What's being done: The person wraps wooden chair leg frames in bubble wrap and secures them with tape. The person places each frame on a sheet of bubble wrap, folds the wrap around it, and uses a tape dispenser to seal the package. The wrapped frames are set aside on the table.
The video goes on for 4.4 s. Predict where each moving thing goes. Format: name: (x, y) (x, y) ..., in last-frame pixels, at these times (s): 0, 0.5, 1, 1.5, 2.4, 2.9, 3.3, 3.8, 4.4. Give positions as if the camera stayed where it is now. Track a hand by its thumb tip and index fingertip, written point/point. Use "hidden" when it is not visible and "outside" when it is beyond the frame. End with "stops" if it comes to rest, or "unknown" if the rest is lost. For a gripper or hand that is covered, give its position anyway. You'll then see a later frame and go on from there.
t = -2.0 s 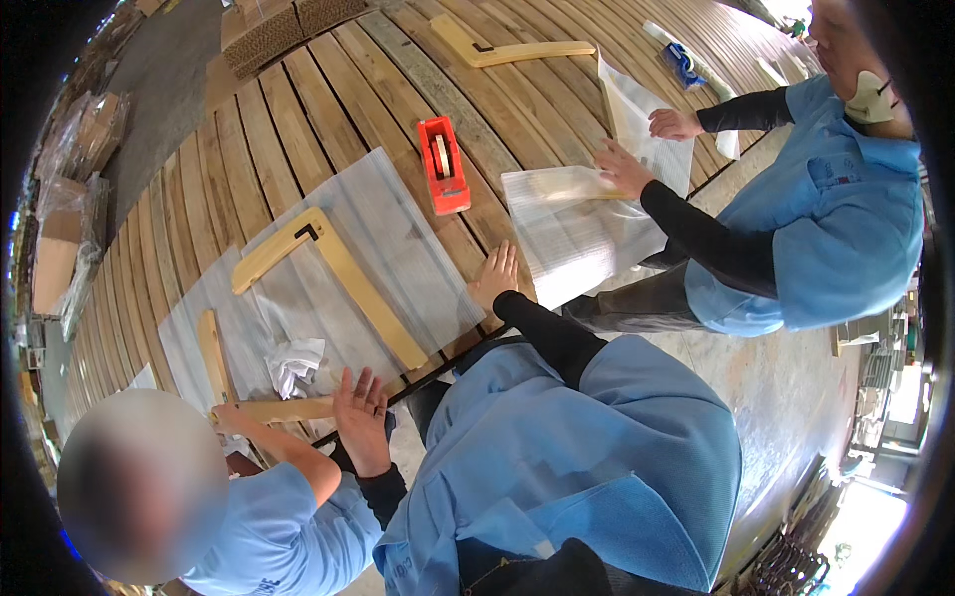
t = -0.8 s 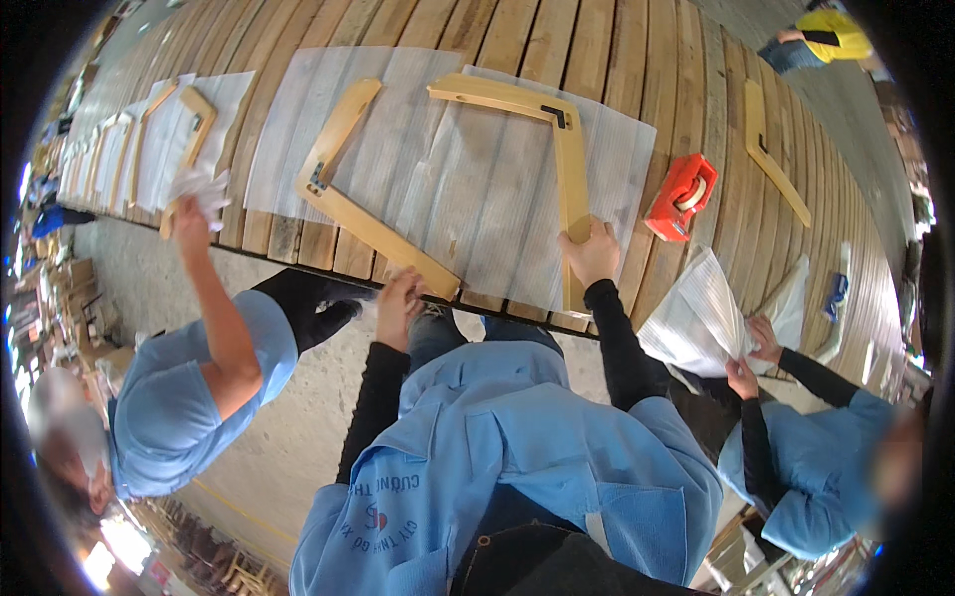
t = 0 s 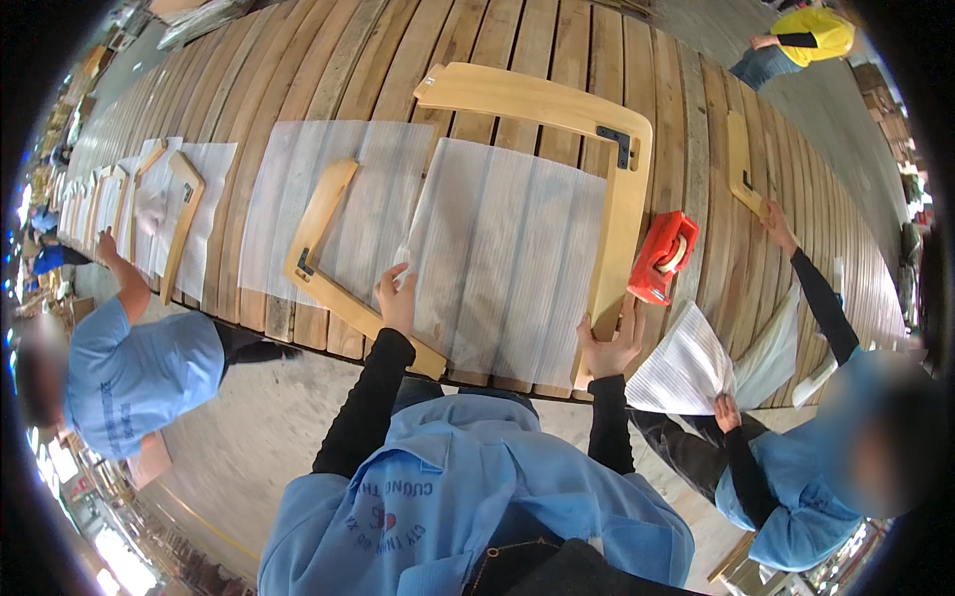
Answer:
L-shaped wooden chair leg frame: (628, 179) (262, 223) (141, 252) (107, 213) (215, 134) (253, 128) (408, 158) (478, 239) (451, 203)
L-shaped wooden chair leg frame: (310, 280) (310, 280) (296, 281) (305, 24) (493, 33) (311, 173) stops
translucent white wrap sheet: (336, 212) (336, 212) (336, 212) (336, 212) (336, 212) (336, 212) (336, 212) (306, 237) (343, 250)
left hand: (419, 277)/(404, 265) (327, 263)/(328, 224) (199, 267)/(191, 232) (168, 203)/(165, 161) (298, 141)/(288, 115) (309, 140)/(308, 122) (348, 198)/(366, 170) (336, 280)/(309, 241) (358, 324)/(374, 307)
right hand: (591, 317)/(629, 291) (444, 308)/(439, 304) (375, 330)/(377, 304) (395, 213)/(416, 153) (552, 129)/(563, 129) (439, 188)/(438, 147) (388, 300)/(411, 288) (439, 317)/(459, 317) (426, 288)/(449, 283)

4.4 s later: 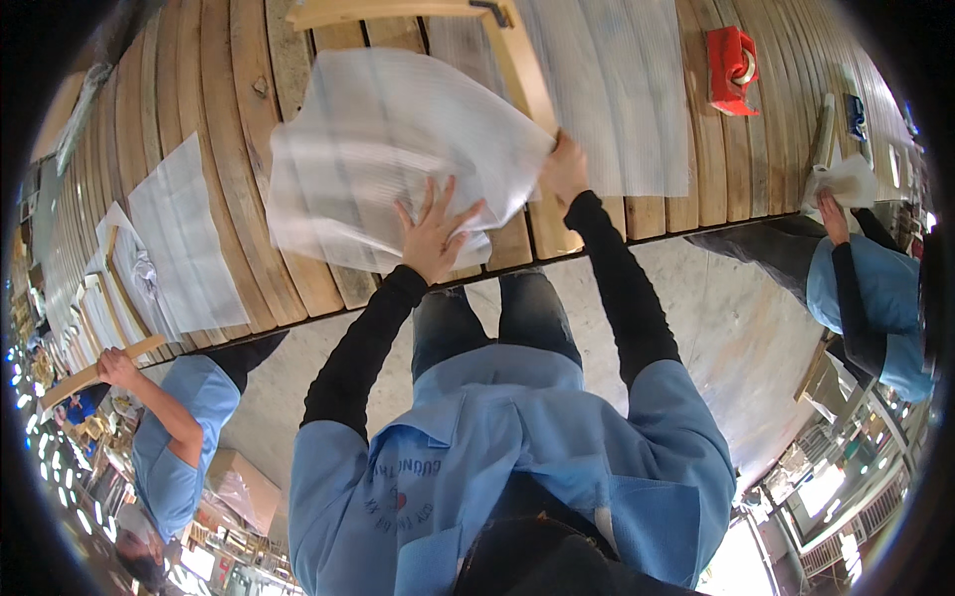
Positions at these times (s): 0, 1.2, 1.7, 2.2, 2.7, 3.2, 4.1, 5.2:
L-shaped wooden chair leg frame: (515, 52) (551, 250) (603, 218) (598, 158) (594, 146) (596, 136) (599, 145) (598, 146)
translucent white wrap sheet: (400, 156) (478, 161) (492, 141) (492, 141) (499, 138) (489, 149) (469, 176) (468, 184)
left hand: (466, 229)/(475, 202) (511, 214)/(543, 186) (537, 240)/(549, 203) (542, 86)/(555, 73) (566, 95)/(569, 78) (501, 66)/(503, 53) (458, 189)/(477, 168) (510, 153)/(537, 119)
right hand: (526, 154)/(544, 142) (629, 348)/(619, 344) (694, 212)/(666, 181) (634, 86)/(631, 112) (627, 69)/(629, 95) (621, 80)/(646, 74) (558, 178)/(554, 172) (563, 204)/(553, 175)

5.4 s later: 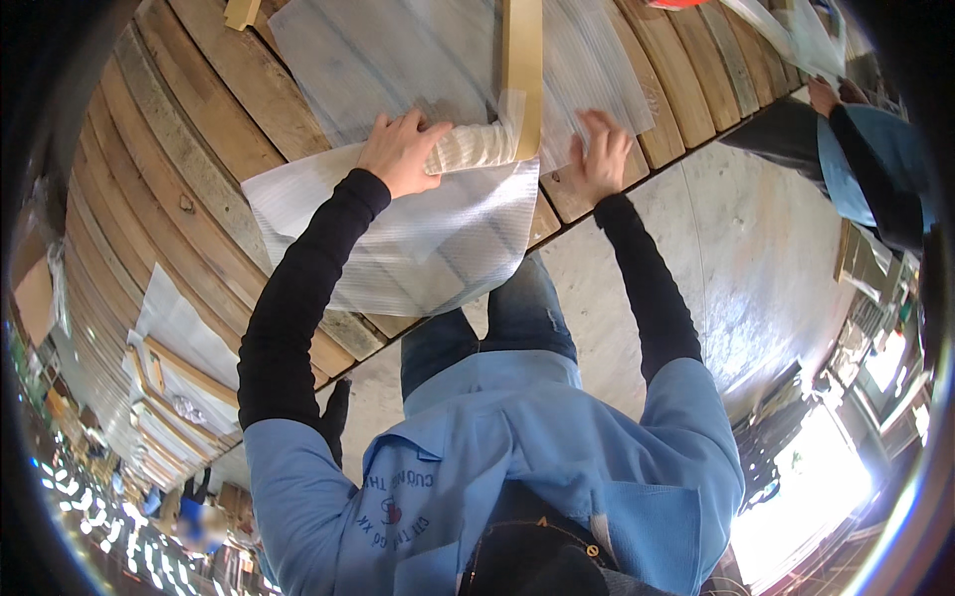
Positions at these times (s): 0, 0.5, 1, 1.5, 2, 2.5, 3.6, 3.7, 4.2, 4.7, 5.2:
L-shaped wooden chair leg frame: (522, 112) (502, 125) (436, 134) (458, 160) (442, 159) (427, 194) (405, 214) (397, 206) (373, 180) stops
translucent white wrap sheet: (403, 223) (442, 244) (456, 279) (444, 294) (431, 301) (400, 303) (364, 317) (361, 313) (361, 301) (360, 305) (367, 276)
translucent white wrap sheet: (463, 67) (463, 67) (463, 67) (463, 67) (473, 87) (460, 98) (455, 122) (446, 110) (425, 59) (425, 73) (438, 80)
left hand: (433, 170)/(445, 125) (426, 246)/(415, 178) (415, 257)/(385, 210) (435, 259)/(414, 214) (431, 264)/(407, 222) (391, 273)/(363, 240) (419, 259)/(396, 216) (429, 257)/(405, 218) (446, 228)/(406, 197) (419, 215)/(359, 200) (250, 222)/(245, 216)
right hand: (572, 140)/(570, 118) (518, 174)/(508, 131) (545, 290)/(525, 299) (524, 235)/(544, 240) (356, 183)/(378, 167) (415, 173)/(440, 175) (428, 214)/(436, 219) (433, 213)/(447, 219) (433, 60)/(426, 27) (463, 87)/(451, 49) (488, 113)/(486, 77)

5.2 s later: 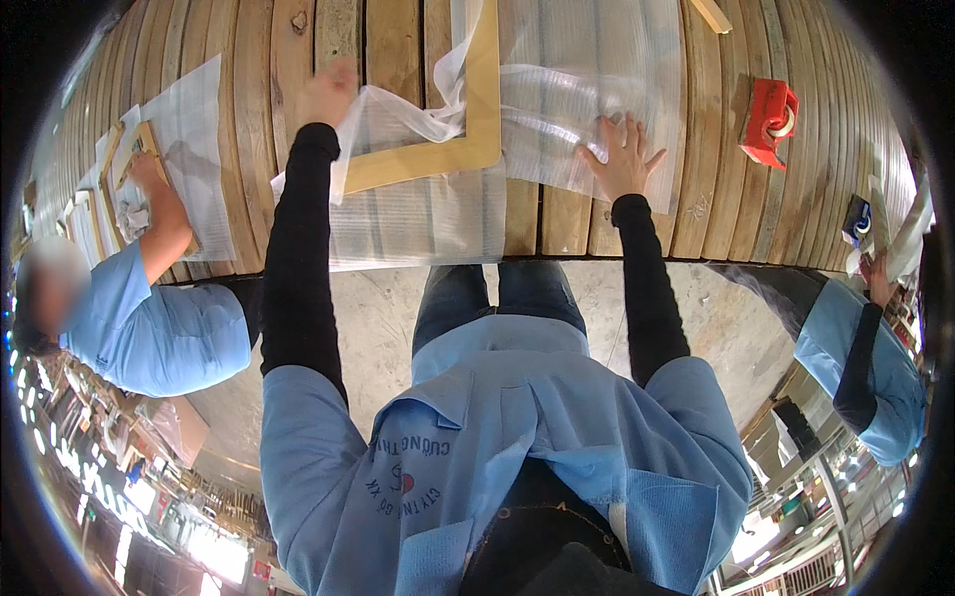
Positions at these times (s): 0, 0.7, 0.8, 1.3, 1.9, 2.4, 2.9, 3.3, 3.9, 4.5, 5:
L-shaped wooden chair leg frame: (482, 122) (507, 131) (540, 148) (604, 275) (607, 350) (555, 386) (544, 387) (541, 384) (527, 384) (515, 374) (513, 170)
translucent white wrap sheet: (403, 194) (391, 175) (395, 152) (332, 167) (309, 160) (344, 132) (321, 107) (321, 107) (365, 83) (364, 92) (377, 126)
translucent white wrap sheet: (575, 97) (542, 58) (542, 58) (542, 58) (542, 58) (542, 58) (549, 57) (581, 80) (614, 76) stops
left hand: (351, 76)/(346, 70) (426, 106)/(423, 77) (426, 89)/(424, 51) (382, 188)/(386, 155) (389, 90)/(361, 65) (348, 45)/(342, 26) (502, 173)/(510, 127) (517, 179)/(531, 138) (441, 83)/(432, 55) (396, 198)/(347, 148) (428, 243)/(375, 187)
right hand: (589, 144)/(607, 121) (495, 76)/(537, 65) (531, 91)/(579, 85) (648, 226)/(690, 231) (669, 311)/(705, 329) (619, 355)/(662, 365) (613, 357)/(653, 373) (609, 362)/(644, 381) (588, 354)/(622, 376) (580, 337)/(616, 356) (527, 89)/(576, 94)

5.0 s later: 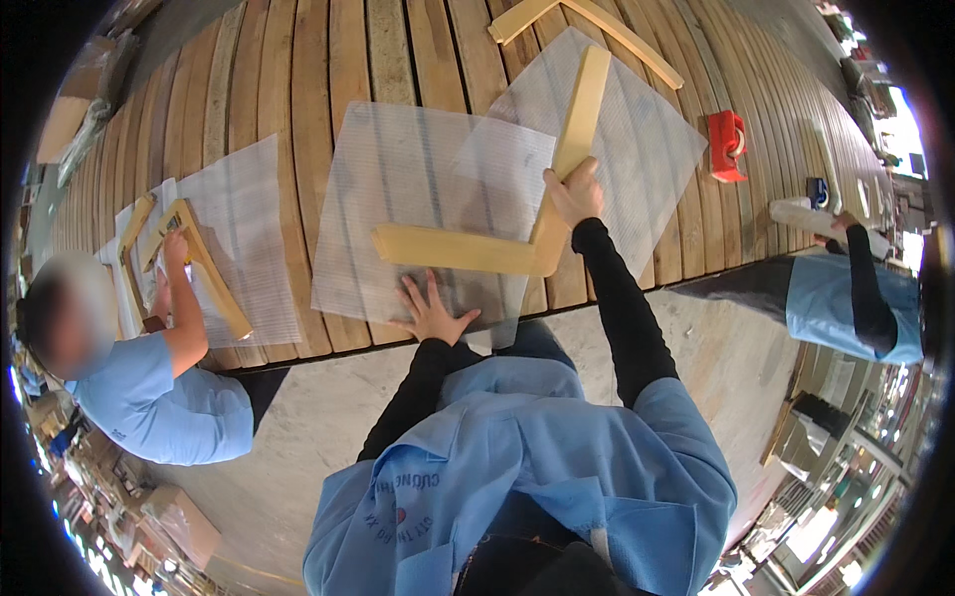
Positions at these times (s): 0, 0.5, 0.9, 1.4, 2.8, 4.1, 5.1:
L-shaped wooden chair leg frame: (551, 235) (543, 186) (544, 182) (526, 176) (529, 188) (541, 177) (553, 193)
translucent white wrap sheet: (425, 216) (429, 234) (432, 203) (429, 202) (425, 249) (406, 243) (428, 260)
translucent white wrap sheet: (597, 152) (597, 152) (597, 152) (597, 152) (597, 152) (563, 161) (544, 149)
left hand: (478, 313)/(426, 270) (477, 321)/(421, 282) (485, 188)/(470, 182) (493, 147)/(492, 134) (469, 216)/(481, 181) (478, 229)/(483, 196) (384, 315)/(355, 276)
right hand: (547, 174)/(580, 171) (531, 140)/(558, 139) (533, 137)/(562, 142) (523, 140)/(556, 136) (523, 250)/(509, 227) (465, 152)/(477, 154) (537, 233)/(546, 217)

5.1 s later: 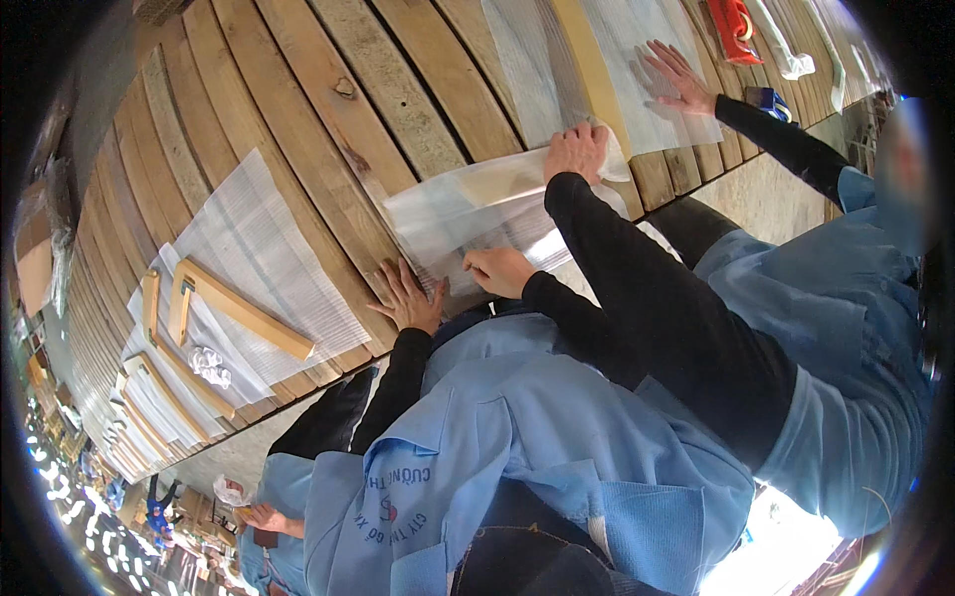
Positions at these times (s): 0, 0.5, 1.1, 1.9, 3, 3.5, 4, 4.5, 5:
left hand: (445, 283)/(402, 256) (434, 294)/(383, 266) unknown
right hand: (575, 156)/(581, 138) (459, 290)/(459, 277) (448, 307)/(448, 301) (440, 313)/(442, 305) (423, 319)/(426, 309) (422, 314)/(424, 304) (431, 289)/(433, 284) (433, 284)/(437, 282) (426, 280)/(434, 277)

